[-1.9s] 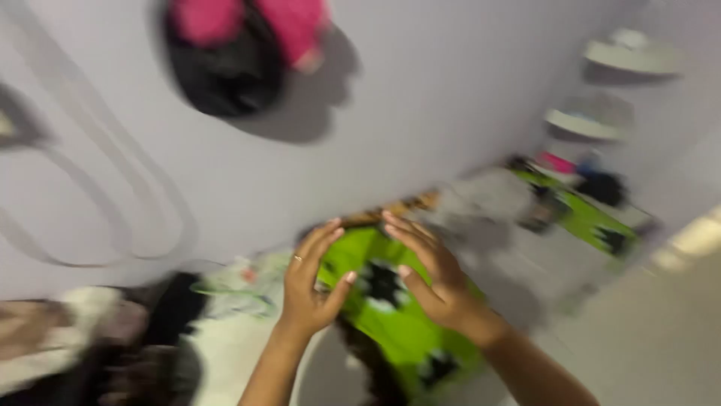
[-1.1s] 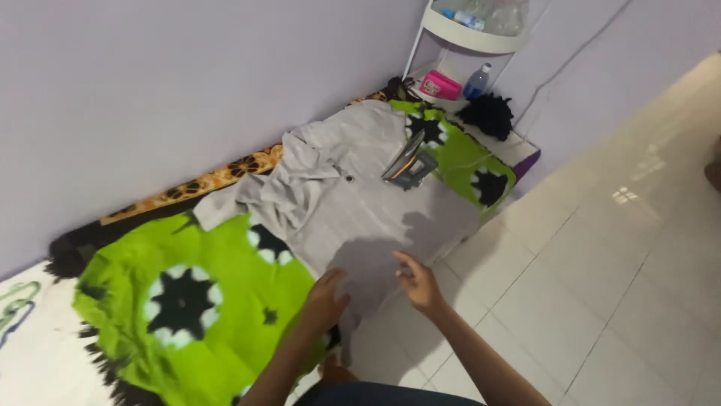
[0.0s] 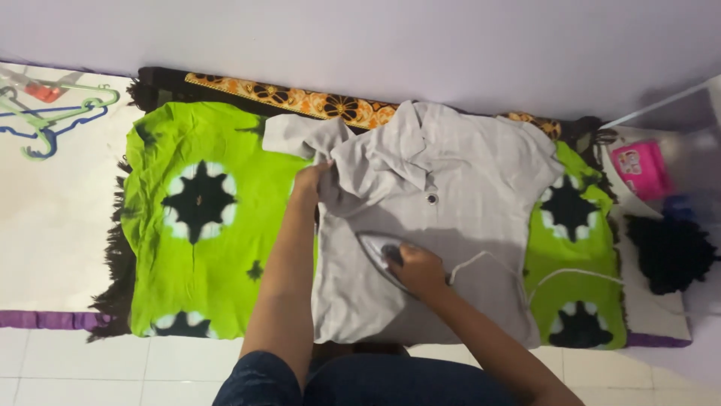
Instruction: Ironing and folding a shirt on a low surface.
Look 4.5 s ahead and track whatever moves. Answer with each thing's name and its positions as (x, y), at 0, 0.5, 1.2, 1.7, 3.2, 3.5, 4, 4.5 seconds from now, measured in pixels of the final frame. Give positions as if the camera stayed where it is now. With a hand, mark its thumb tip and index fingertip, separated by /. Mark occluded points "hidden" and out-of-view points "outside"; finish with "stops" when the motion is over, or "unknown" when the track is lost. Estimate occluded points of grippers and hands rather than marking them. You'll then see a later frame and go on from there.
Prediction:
light grey button shirt: (422, 226) (409, 204) (409, 198) (420, 197) (430, 195) (430, 201) (421, 201) (402, 197)
grey electric iron: (394, 262) (374, 189) (381, 205) (385, 157) (369, 163) (370, 152) (354, 140) (311, 146)
left hand: (330, 157)/(327, 164) (230, 160)/(212, 161) (344, 107)/(345, 105) (394, 93)/(389, 82) (209, 151)/(193, 152) (207, 158)/(188, 168) (182, 181)/(175, 184) (150, 166)/(143, 170)
right hand: (385, 261)/(402, 245) (374, 186)/(394, 190) (380, 222)/(396, 229) (380, 170)/(396, 177) (366, 154)/(383, 158) (366, 137)/(383, 142) (354, 126)/(373, 130) (307, 146)/(328, 140)

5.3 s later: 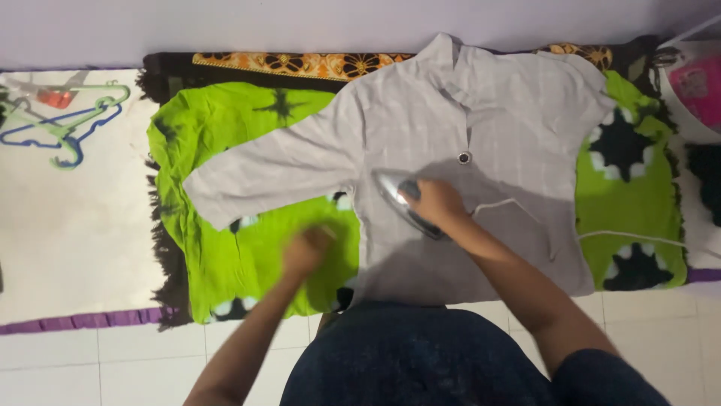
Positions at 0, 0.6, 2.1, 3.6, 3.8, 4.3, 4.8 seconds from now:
light grey button shirt: (464, 180) (487, 202) (491, 217) (480, 219) (472, 220) (462, 236) (462, 236)
grey electric iron: (410, 201) (420, 249) (528, 229) (689, 220) (689, 220) (689, 220) outside
left hand: (324, 237)/(316, 232) (361, 294)/(356, 292) (411, 274)/(396, 273) (396, 293)/(388, 287) (393, 302)/(380, 295) (367, 332)/(346, 321) (496, 272)/(486, 235)
right hand: (399, 195)/(422, 193) (404, 264)/(415, 246) (523, 210)/(539, 211) (613, 254)/(635, 247) (570, 268)/(573, 271) (568, 324)/(573, 326) outside

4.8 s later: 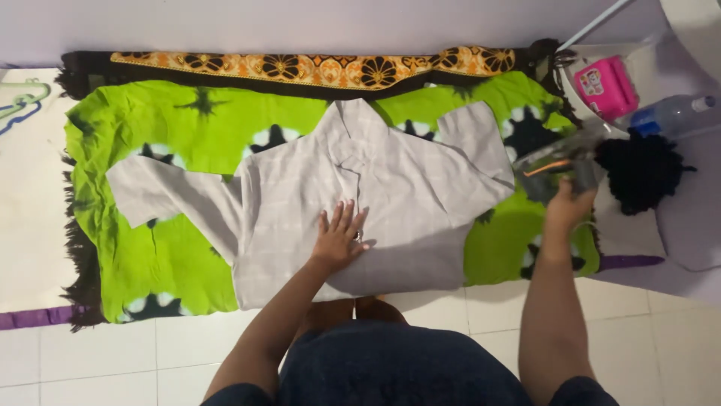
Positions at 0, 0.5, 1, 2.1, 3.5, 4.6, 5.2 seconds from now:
grey electric iron: (558, 171) (383, 209) (383, 203) (389, 183) (304, 196) (412, 204) (406, 238)
left hand: (369, 247)/(361, 211) (324, 208)/(312, 178) (323, 206)/(311, 175) (277, 174)/(266, 147) (237, 187)/(233, 185) (343, 211)/(328, 180) (352, 229)/(331, 199)
right hand: (571, 179)/(586, 174) (386, 205)/(406, 204) (386, 195)/(406, 203) (388, 170)/(406, 175) (294, 196)/(312, 185) (407, 195)/(424, 193) (398, 226)/(411, 221)

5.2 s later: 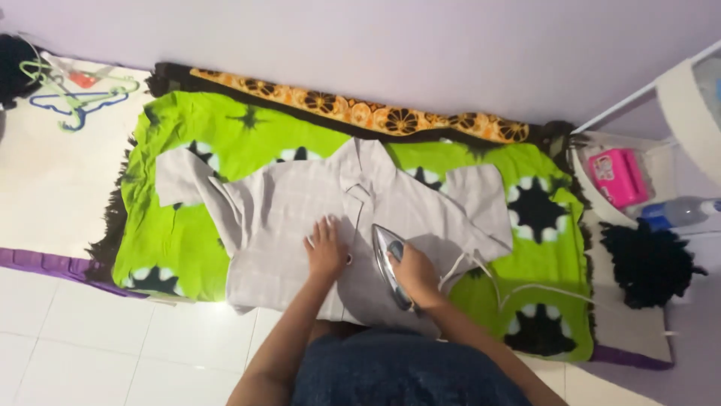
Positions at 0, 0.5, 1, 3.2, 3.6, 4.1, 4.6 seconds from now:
light grey button shirt: (344, 239) (344, 239) (344, 239) (681, 223) (474, 222) (408, 215) (399, 197)
grey electric iron: (394, 263) (457, 269) (557, 223) hidden (628, 245) stops
left hand: (346, 247)/(331, 215) (364, 255)/(342, 214) (363, 256)/(340, 207) unknown
right hand: (388, 249)/(402, 248) (457, 255)/(465, 250) (558, 234)/(564, 232) outside (351, 289)/(357, 290) (249, 296)/(254, 293) (343, 169)/(342, 163)

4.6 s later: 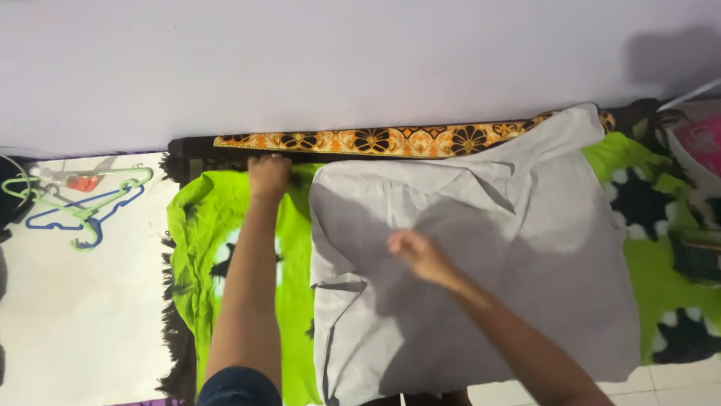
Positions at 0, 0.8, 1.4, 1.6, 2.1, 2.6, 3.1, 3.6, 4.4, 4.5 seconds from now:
light grey button shirt: (467, 271) (452, 252) (469, 251) (463, 262) (470, 283) (458, 280) stops
grey electric iron: (699, 254) (699, 254) (699, 254) (699, 254) (699, 254) (699, 254) (699, 254) (699, 254) (714, 262) (704, 240)
left hand: (283, 167)/(286, 168) (338, 151)/(340, 141) (340, 266)/(311, 251) (351, 333)/(314, 337) (317, 372)/(311, 375) (372, 347)/(355, 319) (379, 316)/(356, 291) (420, 291)/(411, 264) (346, 309)/(327, 287) (327, 322)/(308, 301)
right hand: (397, 250)/(394, 243) (566, 115)/(564, 124) (621, 259)/(631, 261) (619, 325)/(630, 326) (631, 360)/(629, 357) (534, 315)/(544, 291) (501, 283)/(507, 258) (497, 253)/(498, 227) (710, 267)/outside (702, 253)/outside

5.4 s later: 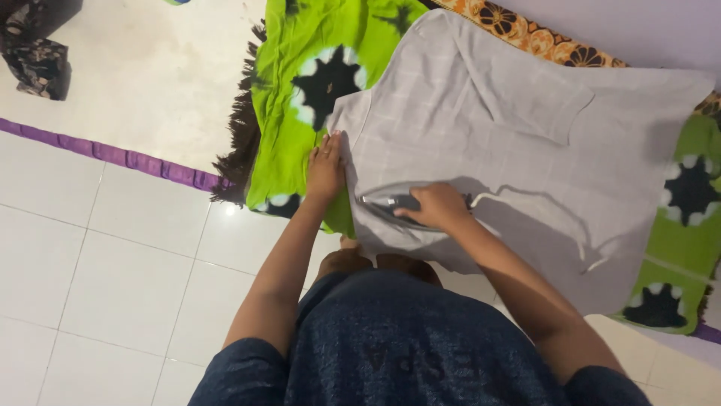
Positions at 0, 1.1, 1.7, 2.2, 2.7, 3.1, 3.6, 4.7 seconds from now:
grey electric iron: (406, 208) (518, 220) (582, 231) (649, 251) (475, 179) (517, 210) (673, 250) outside
left hand: (341, 163)/(338, 132) (364, 159)/(360, 132) (415, 172)/(407, 143) (408, 170)/(403, 146) (391, 164)/(375, 134) (381, 157)/(369, 127) (407, 169)/(397, 137) (486, 232)/(490, 201)
right hand: (395, 207)/(420, 197) (510, 211)/(528, 223) (579, 223)/(594, 238) (650, 234)/(662, 252) (464, 184)/(487, 179) (517, 209)/(536, 213) (689, 229)/(706, 250) outside

